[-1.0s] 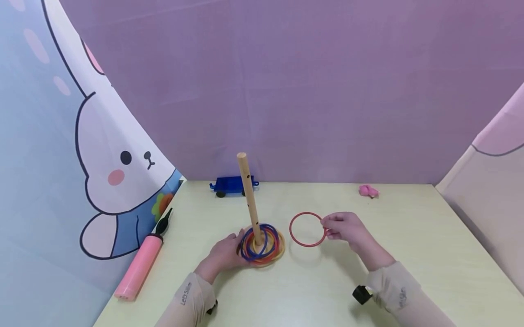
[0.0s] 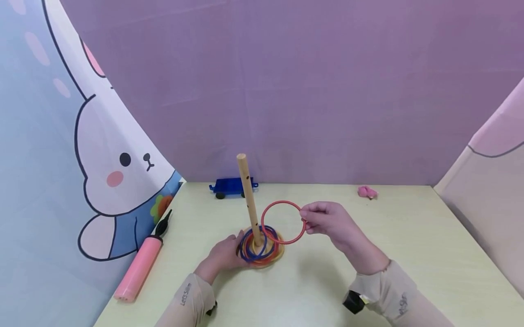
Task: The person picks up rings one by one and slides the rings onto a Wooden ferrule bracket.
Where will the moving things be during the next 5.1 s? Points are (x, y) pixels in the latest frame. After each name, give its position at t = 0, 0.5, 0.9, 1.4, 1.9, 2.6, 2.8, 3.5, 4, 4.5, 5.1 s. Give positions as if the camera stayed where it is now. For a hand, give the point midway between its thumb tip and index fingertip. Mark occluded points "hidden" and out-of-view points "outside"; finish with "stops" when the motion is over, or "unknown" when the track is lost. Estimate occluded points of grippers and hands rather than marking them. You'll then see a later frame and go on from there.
red plastic ring: (283, 223) (274, 216) (266, 208) (261, 198) (253, 183) (249, 167) (249, 168) (256, 185) (260, 196) (263, 212) hidden
right hand: (299, 216) (290, 208) (283, 201) (278, 191) (272, 177) (268, 163) (268, 165) (272, 181) (275, 194) (277, 210) unknown

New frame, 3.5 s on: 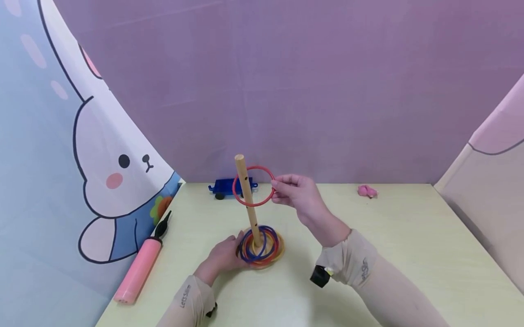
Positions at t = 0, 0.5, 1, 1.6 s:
red plastic ring: (255, 186) (259, 196) (262, 213) hidden
right hand: (271, 182) (274, 194) (276, 210) unknown

